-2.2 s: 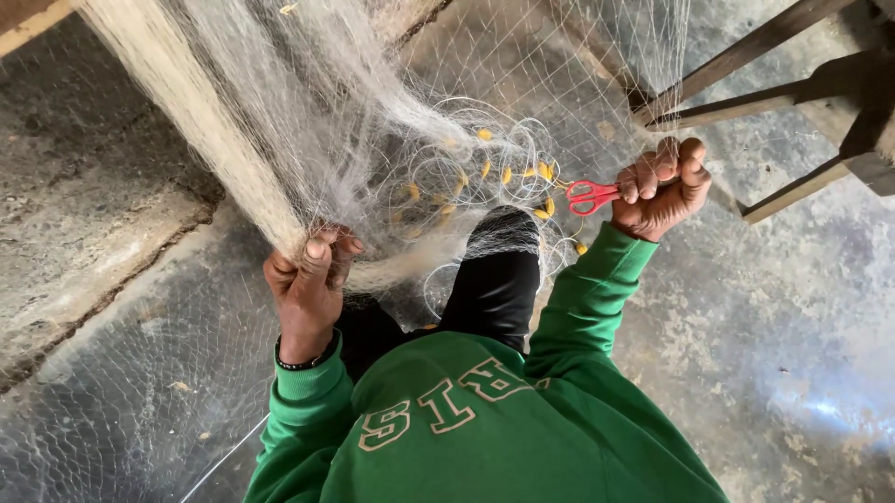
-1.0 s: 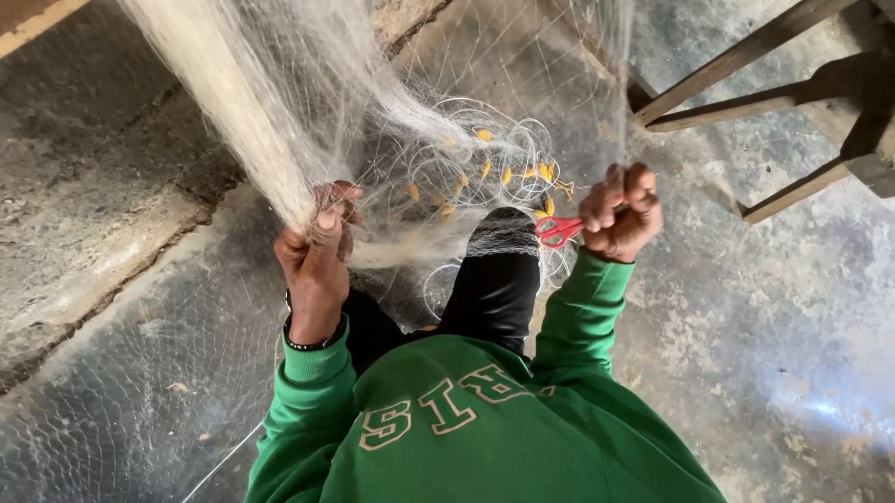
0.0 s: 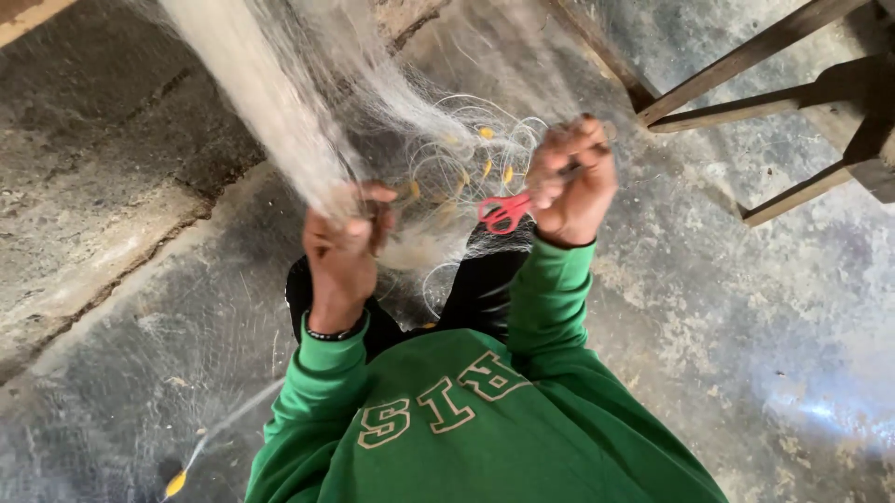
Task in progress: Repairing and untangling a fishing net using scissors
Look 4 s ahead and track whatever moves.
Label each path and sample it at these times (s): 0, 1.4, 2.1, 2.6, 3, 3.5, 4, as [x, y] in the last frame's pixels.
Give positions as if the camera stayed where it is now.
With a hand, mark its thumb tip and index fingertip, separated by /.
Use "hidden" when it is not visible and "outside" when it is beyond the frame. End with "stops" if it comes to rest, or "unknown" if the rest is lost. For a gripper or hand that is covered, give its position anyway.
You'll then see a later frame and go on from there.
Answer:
white fishing net with yellow floats: [322, 119] [320, 118] [312, 124] [305, 128] [341, 121] [284, 165] [261, 154]
red-handled scissors: [523, 204] [573, 192] [597, 186] [592, 189] [528, 179] [434, 163] [470, 154]
left hand: [355, 220]/[358, 184] [271, 203]/[266, 203] [251, 209]/[247, 213] [260, 208]/[252, 214] [466, 237]/[403, 161] [337, 332]/[344, 303] [234, 358]/[305, 342]
right hand: [582, 142]/[582, 134] [658, 135]/[652, 131] [690, 137]/[668, 165] [679, 139]/[658, 172] [420, 252]/[415, 261] [415, 99]/[395, 58] [483, 90]/[491, 91]

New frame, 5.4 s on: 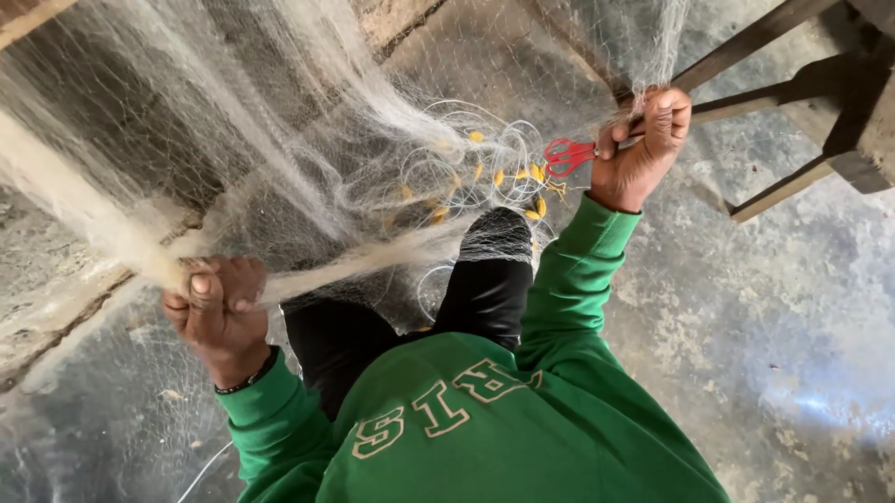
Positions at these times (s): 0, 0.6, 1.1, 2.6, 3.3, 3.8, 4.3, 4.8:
white fishing net with yellow floats: [273, 161] [256, 170] [273, 168] [291, 146] [292, 139] [289, 131] [263, 152] [225, 168]
red-handled scissors: [587, 151] [564, 135] [491, 137] [517, 200] [552, 181] [491, 261] [423, 350] [366, 261]
left hand: [207, 276]/[222, 297] [227, 386]/[228, 397] [230, 492]/[237, 477] [211, 267]/[226, 260] [197, 259]/[212, 247] [382, 288]/[365, 223] [236, 388]/[251, 407] [157, 307]/[182, 345]
right hand: [663, 99]/[659, 108] [622, 72]/[615, 81] [517, 58]/[529, 43] [566, 135]/[565, 145] [622, 116]/[611, 129] [353, 291]/[351, 278] [411, 270]/[386, 286] [305, 204]/[298, 202]

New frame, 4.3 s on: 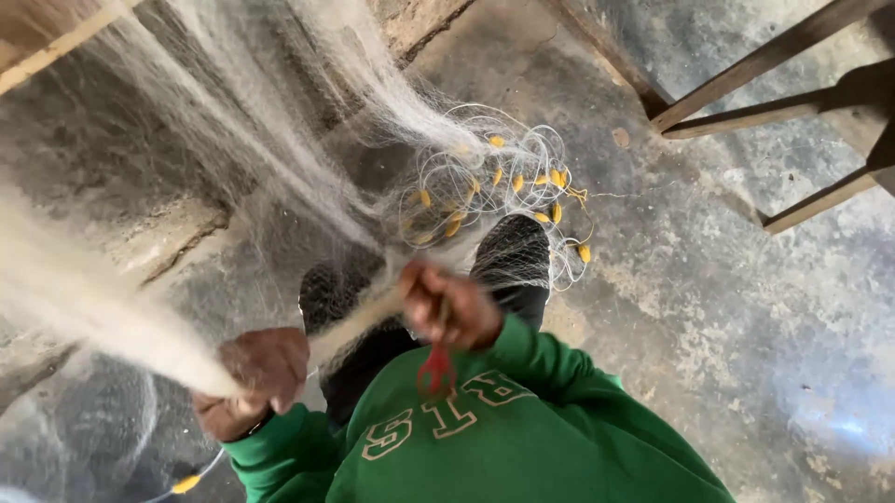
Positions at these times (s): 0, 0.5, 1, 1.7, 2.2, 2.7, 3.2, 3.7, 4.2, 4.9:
white fishing net with yellow floats: [287, 161] [250, 175] [240, 175] [305, 153] [311, 167] [300, 158] [261, 187] [236, 190] [268, 188] [284, 189]
red-handled scissors: [439, 358] [384, 267] [336, 189] [529, 198] [573, 203] [481, 204] [383, 204] [333, 179] [548, 178] [648, 181]
left hand: [256, 391]/[270, 410] [185, 308]/[207, 346] [207, 312]/[194, 320] [175, 294]/[193, 293] [211, 271]/[229, 266] [355, 285]/[335, 238] [307, 430]/[330, 425] [270, 455]/[312, 449] [213, 285]/[231, 294] [184, 279]/[200, 279]
right hand: [429, 277]/[404, 292] [326, 211]/[320, 208] [277, 143]/[278, 147] [557, 134]/[556, 149] [586, 153]/[578, 157] [390, 289]/[390, 296] [343, 144]/[317, 120] [268, 136]/[285, 150] [564, 114]/[569, 113] [697, 117]/[685, 126]

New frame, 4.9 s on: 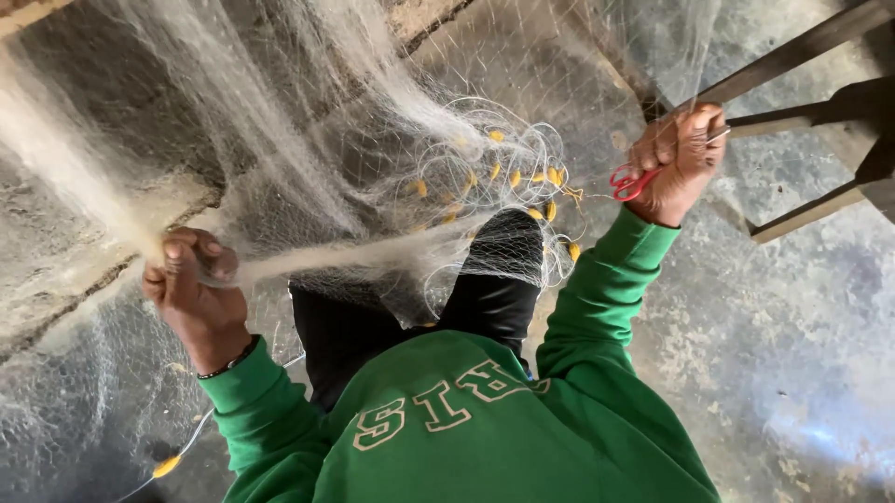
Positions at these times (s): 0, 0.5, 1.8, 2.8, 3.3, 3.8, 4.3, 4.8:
white fishing net with yellow floats: [287, 156] [290, 155] [291, 144] [326, 142] [344, 155] [373, 162] [365, 167] [365, 183]
red-handled scissors: [650, 175] [646, 200] [682, 156] [505, 168] [559, 192] [502, 367] [480, 360] [459, 323]
left hand: [176, 244]/[193, 245] [145, 246]/[155, 248] [227, 218]/[188, 202] [346, 244]/[335, 230] [316, 260]/[306, 246] [376, 250]/[369, 237] [369, 257]/[362, 241] [341, 264]/[341, 248]
right hand: [703, 113]/[691, 122] [667, 133]/[657, 124] [756, 105]/[740, 108] [513, 115]/[520, 124] [605, 136]/[610, 125] [584, 456]/[628, 435] [546, 426]/[577, 434] [416, 278]/[403, 250]

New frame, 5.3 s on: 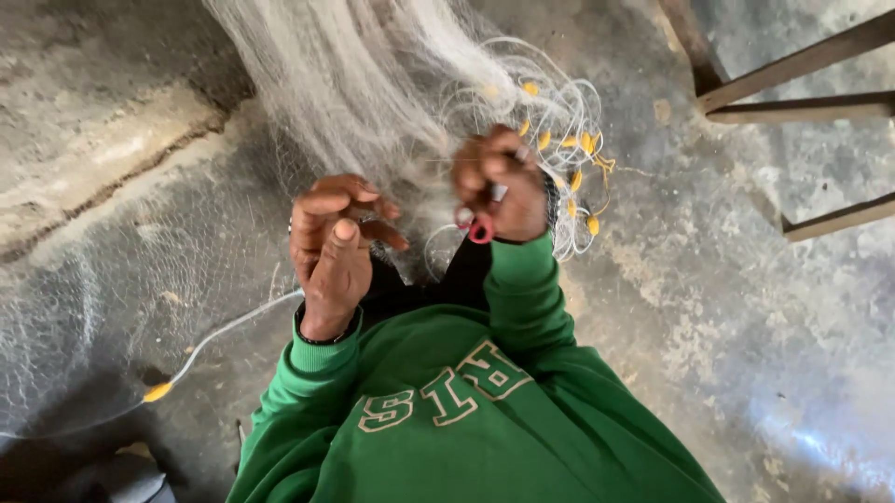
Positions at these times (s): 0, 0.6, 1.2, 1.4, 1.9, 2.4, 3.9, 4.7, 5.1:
white fishing net with yellow floats: [357, 98] [370, 65] [369, 52] [369, 49] [365, 52] [363, 44] outside [391, 4] [390, 36]
red-handled scissors: [484, 218] [556, 212] [608, 216] [613, 216] [632, 219] [655, 223] [641, 218] [636, 219] [638, 198]
left hand: [340, 225]/[346, 204] [388, 204]/[391, 185] [544, 228]/[540, 213] [599, 242]/[597, 224] [560, 209]/[568, 198] [482, 120]/[487, 97] [394, 108]/[405, 106] [470, 139]/[475, 142] [630, 218]/[645, 165]
right hand: [484, 166]/[490, 170] [612, 158]/[611, 154] [691, 168]/[676, 178] [699, 168]/[685, 178] [727, 175]/[708, 182] [753, 175]/[735, 182] [705, 171]/[688, 183] [666, 160]/[661, 158] [682, 179]/[665, 120]

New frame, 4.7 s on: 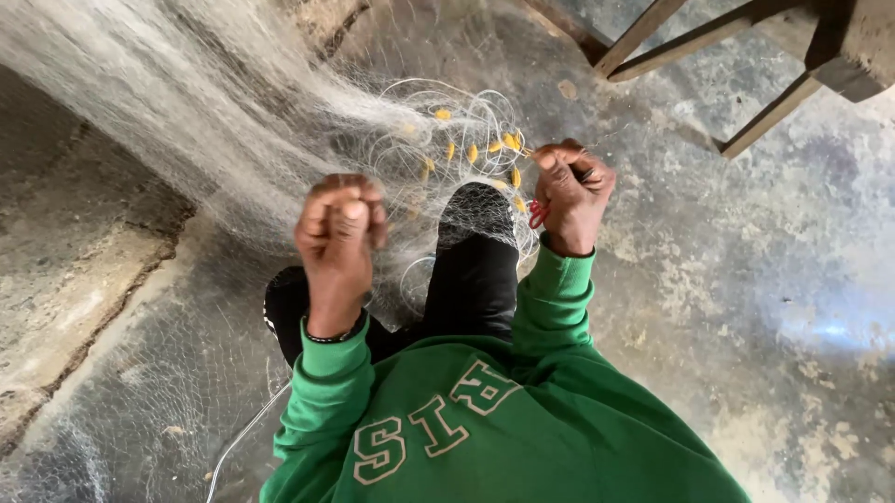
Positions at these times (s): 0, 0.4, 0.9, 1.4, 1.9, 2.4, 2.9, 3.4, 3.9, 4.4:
white fishing net with yellow floats: [245, 119] [251, 145] [242, 169] [232, 168] [225, 154] [237, 160] [238, 155] [231, 151] [223, 134] [229, 130]
red-handled scissors: [543, 210] [531, 193] [514, 167] [610, 173] [621, 159] [619, 173] [601, 183] [567, 196] [579, 166] [575, 169]
left hand: [358, 201]/[365, 201] [527, 214]/[516, 166] [553, 235]/[561, 203] [331, 140]/[295, 107] [248, 160]/[226, 149] [467, 173]/[461, 141] [434, 168]/[425, 160] [539, 199]/[539, 153] [488, 204]/[489, 171] [443, 208]/[435, 184]
right hand: [543, 151]/[540, 150] [536, 172]/[510, 127] [570, 93]/[566, 96] [702, 97]/[678, 105] [689, 84]/[689, 103] [676, 95]/[657, 85] [597, 112]/[597, 121] [538, 133]/[542, 108] [601, 97]/[596, 111] [593, 102]/[593, 119]

